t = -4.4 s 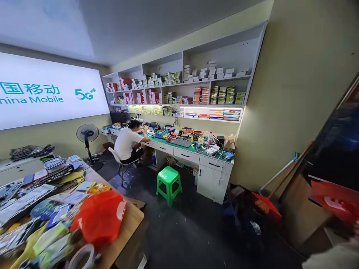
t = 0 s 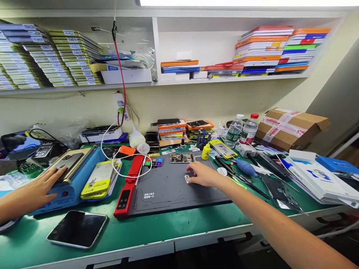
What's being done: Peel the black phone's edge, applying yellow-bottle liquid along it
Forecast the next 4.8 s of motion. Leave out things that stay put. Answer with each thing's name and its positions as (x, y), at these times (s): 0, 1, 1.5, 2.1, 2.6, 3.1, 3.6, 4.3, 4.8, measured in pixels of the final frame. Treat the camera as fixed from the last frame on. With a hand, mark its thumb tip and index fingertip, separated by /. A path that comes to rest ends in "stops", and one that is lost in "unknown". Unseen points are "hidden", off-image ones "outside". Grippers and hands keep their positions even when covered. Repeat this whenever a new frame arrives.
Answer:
black smartphone: (68, 162) (47, 154) (161, 187) (175, 188) stops
thin metal pry blade: (187, 179) (188, 172) (198, 180) hidden hidden hidden hidden hidden hidden
left hand: (59, 186)/(66, 171) (49, 163)/(49, 159) (133, 184)/(151, 173) (155, 183)/(169, 174) (152, 186)/(166, 175) (151, 187)/(165, 175) stops
right hand: (190, 180)/(188, 172) (186, 176)/(187, 173) (200, 179)/(198, 180) (191, 179)/(186, 181) (187, 179)/(183, 179) stops

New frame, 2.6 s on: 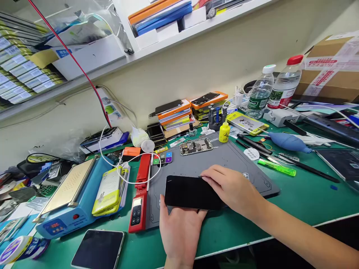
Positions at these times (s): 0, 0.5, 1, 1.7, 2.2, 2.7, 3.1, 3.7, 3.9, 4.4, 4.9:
black smartphone: (192, 193) (192, 193) (192, 193) (191, 193) (191, 193) (191, 193) (191, 193) (188, 191) (188, 189) (185, 177) (184, 177)
thin metal pry blade: hidden hidden hidden hidden hidden hidden hidden (194, 175) (200, 175) (200, 171) (197, 170)
left hand: (165, 193)/(179, 176) (163, 194)/(178, 176) (165, 194)/(176, 177) (163, 195)/(176, 177) (163, 195)/(176, 178) (163, 194)/(177, 177) (164, 193)/(180, 177) (159, 192)/(178, 175) (158, 178)/(182, 167) (161, 157)/(183, 154) (160, 159)/(182, 156)
right hand: (207, 177)/(202, 177) (208, 179)/(203, 179) (207, 178)/(201, 178) (205, 178)/(200, 178) (205, 179)/(200, 178) (204, 178)/(199, 178) (196, 176)/(191, 176) (199, 174)/(196, 176) (201, 176)/(201, 178) (198, 172)/(202, 175) (195, 172)/(200, 175)

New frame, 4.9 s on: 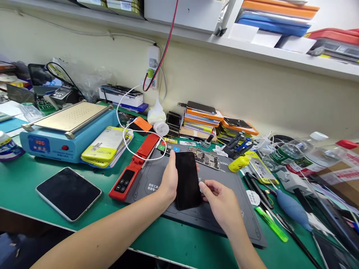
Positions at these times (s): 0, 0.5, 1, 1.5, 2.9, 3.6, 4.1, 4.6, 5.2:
thin metal pry blade: (200, 181) (199, 178) hidden hidden hidden hidden (198, 174) (200, 179) (198, 178)
right hand: (200, 182)/(198, 187) (198, 177)/(196, 180) (199, 176)/(197, 178) (197, 171)/(195, 174) (196, 160)/(195, 163) (200, 174)/(202, 176) (197, 174)/(197, 178) (199, 179)/(198, 184) (200, 182)/(198, 187)

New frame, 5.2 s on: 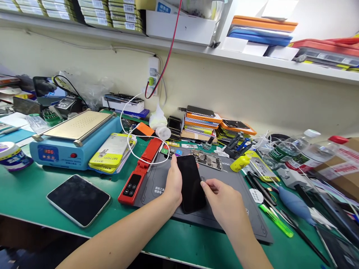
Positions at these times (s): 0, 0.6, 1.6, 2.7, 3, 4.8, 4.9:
small yellow bottle: (240, 163) (240, 163) (246, 163) (223, 202) (223, 202) (251, 158) (247, 158)
left hand: (176, 154)/(196, 164) (176, 155)/(195, 161) (179, 159)/(195, 163) (182, 161)/(198, 167) (182, 160)/(198, 167) (177, 158)/(196, 164) (176, 156)/(196, 164)
right hand: (204, 183)/(203, 188) (204, 179)/(202, 183) (243, 162)/(248, 160) (219, 194)/(216, 206) (219, 194)/(217, 208) (250, 160)/(260, 156) (254, 162)/(261, 159)

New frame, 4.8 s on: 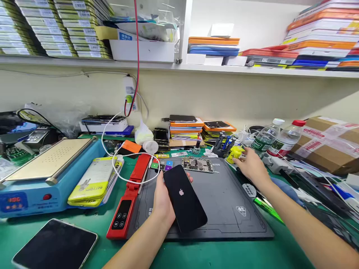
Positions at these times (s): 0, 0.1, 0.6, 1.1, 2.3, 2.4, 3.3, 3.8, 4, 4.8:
thin metal pry blade: hidden hidden hidden (193, 186) (196, 191) (197, 194) (194, 186) hidden hidden hidden
left hand: (165, 171)/(186, 173) (164, 169)/(185, 172) (166, 169)/(184, 173) (166, 169)/(184, 175) (164, 170)/(183, 174) (164, 170)/(183, 174) (164, 170)/(182, 172) (161, 170)/(181, 171) (162, 171)/(182, 171) (161, 170)/(178, 168)
right hand: (234, 156)/(242, 150) (237, 158)/(243, 154) (193, 187)/(195, 193) (191, 187)/(194, 193) (199, 193)/(199, 202) (200, 196)/(202, 206) (194, 189)/(194, 194) (193, 186)/(194, 190) (190, 181)/(190, 185) (186, 172)/(186, 174)

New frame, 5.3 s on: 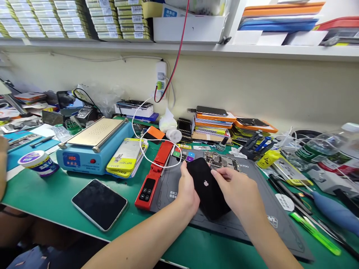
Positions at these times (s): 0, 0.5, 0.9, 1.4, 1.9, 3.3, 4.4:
black smartphone: (208, 188) (207, 191) (208, 191) (208, 193) (208, 193) (202, 191) (208, 199)
small yellow bottle: (268, 160) (268, 160) (268, 160) (268, 160) (268, 160) (268, 160) (276, 192)
left hand: (185, 161)/(203, 164) (187, 161)/(209, 166) (188, 160)/(210, 166) (188, 161)/(210, 167) (188, 161)/(209, 168) (187, 166)/(203, 165) (196, 165)/(210, 168)
right hand: (215, 171)/(214, 176) (218, 180)/(216, 185) (224, 189)/(224, 196) (221, 189)/(222, 196) (223, 191)/(223, 199) (218, 183)/(216, 186) (272, 185)/(262, 185)

